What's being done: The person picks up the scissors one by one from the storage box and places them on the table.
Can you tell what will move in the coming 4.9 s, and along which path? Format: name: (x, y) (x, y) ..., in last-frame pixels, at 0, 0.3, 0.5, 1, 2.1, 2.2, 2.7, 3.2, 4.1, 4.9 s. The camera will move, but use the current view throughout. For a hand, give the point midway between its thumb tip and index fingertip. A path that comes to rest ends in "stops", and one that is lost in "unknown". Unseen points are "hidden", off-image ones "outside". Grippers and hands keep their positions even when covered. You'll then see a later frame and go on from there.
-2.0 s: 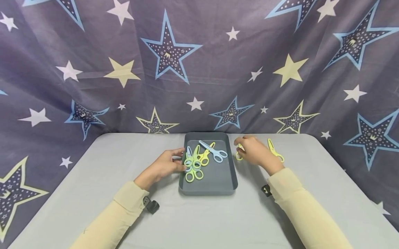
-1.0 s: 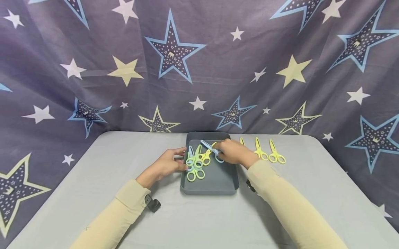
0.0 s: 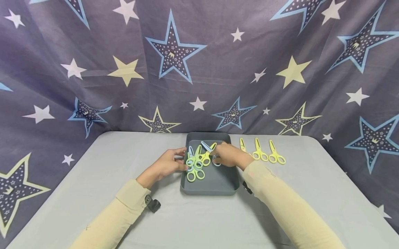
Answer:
blue scissors: (211, 152) (211, 153) (210, 154) (211, 155) (211, 155) (211, 155) (213, 155) (213, 155) (212, 150) (219, 147)

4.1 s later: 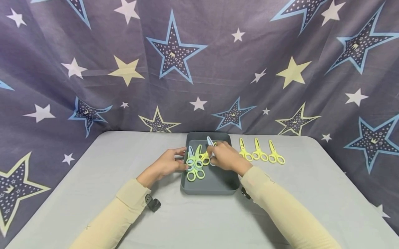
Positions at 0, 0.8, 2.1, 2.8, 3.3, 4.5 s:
blue scissors: (213, 150) (219, 147) (254, 142) (279, 143) (290, 146) (290, 154)
right hand: (206, 157) (212, 154) (244, 151) (268, 151) (278, 154) (281, 156)

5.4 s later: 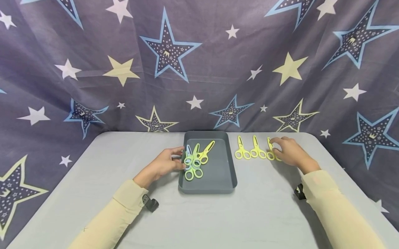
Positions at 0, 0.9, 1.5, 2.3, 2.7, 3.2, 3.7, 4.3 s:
green scissors: (196, 154) (196, 154) (196, 154) (196, 154) (196, 154) (196, 154) (201, 156) (204, 158)
blue scissors: (191, 158) (191, 158) (191, 158) (191, 158) (191, 158) (191, 158) (195, 161) (198, 164)
right hand: (265, 145) (229, 149) (209, 157) (194, 167) (189, 166) (188, 168) (196, 169) (198, 168)

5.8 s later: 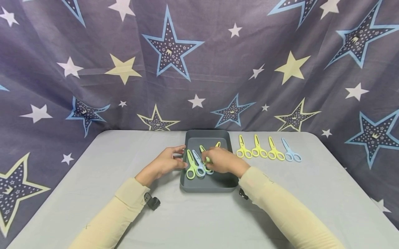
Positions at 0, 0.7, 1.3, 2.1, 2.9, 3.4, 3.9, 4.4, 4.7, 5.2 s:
green scissors: (206, 158) (207, 159) (208, 158) (209, 157) (216, 151) (225, 150) (240, 151) (249, 154) (251, 157) (249, 169)
right hand: (200, 163) (200, 164) (200, 165) (202, 164) (210, 159) (218, 157) (232, 157) (239, 160) (240, 164) (242, 174)

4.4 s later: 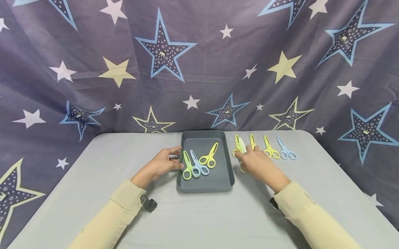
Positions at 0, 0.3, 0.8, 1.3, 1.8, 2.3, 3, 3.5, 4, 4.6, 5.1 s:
green scissors: (244, 154) (245, 156) (244, 168) (244, 171) stops
right hand: (234, 159) (236, 163) (238, 173) (238, 177) (238, 178) (236, 177) (224, 159) (206, 154) (195, 159) (189, 168) (190, 169)

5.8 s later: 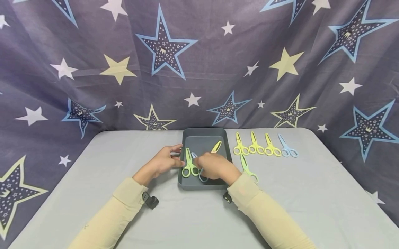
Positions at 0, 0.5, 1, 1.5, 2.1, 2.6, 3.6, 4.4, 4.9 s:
blue scissors: (200, 165) (201, 165) (203, 164) (203, 164) (204, 163) (204, 162) (207, 156) (215, 151) (232, 151)
right hand: (196, 171) (195, 170) (197, 171) (197, 173) (198, 171) (198, 169) (201, 163) (208, 157) (225, 157)

